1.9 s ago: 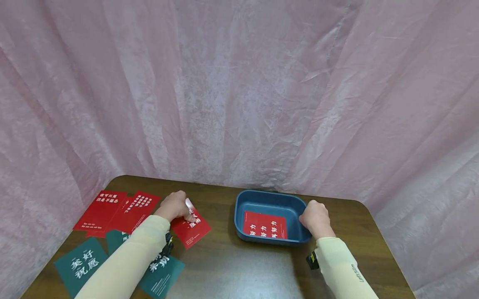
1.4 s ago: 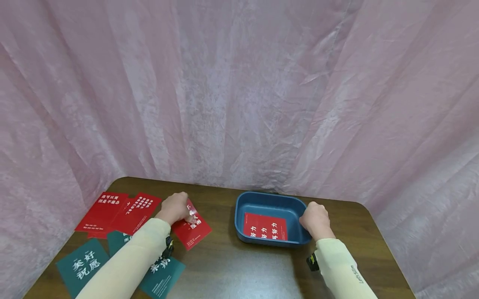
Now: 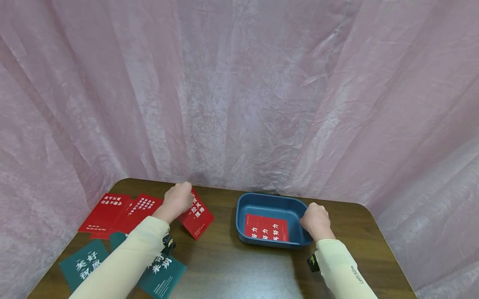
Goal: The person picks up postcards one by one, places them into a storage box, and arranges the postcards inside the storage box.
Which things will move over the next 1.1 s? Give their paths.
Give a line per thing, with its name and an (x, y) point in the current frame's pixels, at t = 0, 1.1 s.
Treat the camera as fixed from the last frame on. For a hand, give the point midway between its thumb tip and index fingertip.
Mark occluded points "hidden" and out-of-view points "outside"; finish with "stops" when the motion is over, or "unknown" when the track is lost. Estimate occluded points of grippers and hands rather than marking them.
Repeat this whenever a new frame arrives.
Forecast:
red postcard reading 不畏风雨: (193, 213) (228, 172)
left hand: (190, 195) (216, 166)

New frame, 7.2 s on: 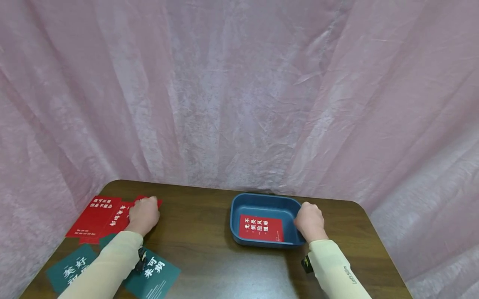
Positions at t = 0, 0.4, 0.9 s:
red postcard with four lines of small text: (145, 212) (167, 221) (169, 223)
left hand: (154, 209) (171, 207) (172, 205)

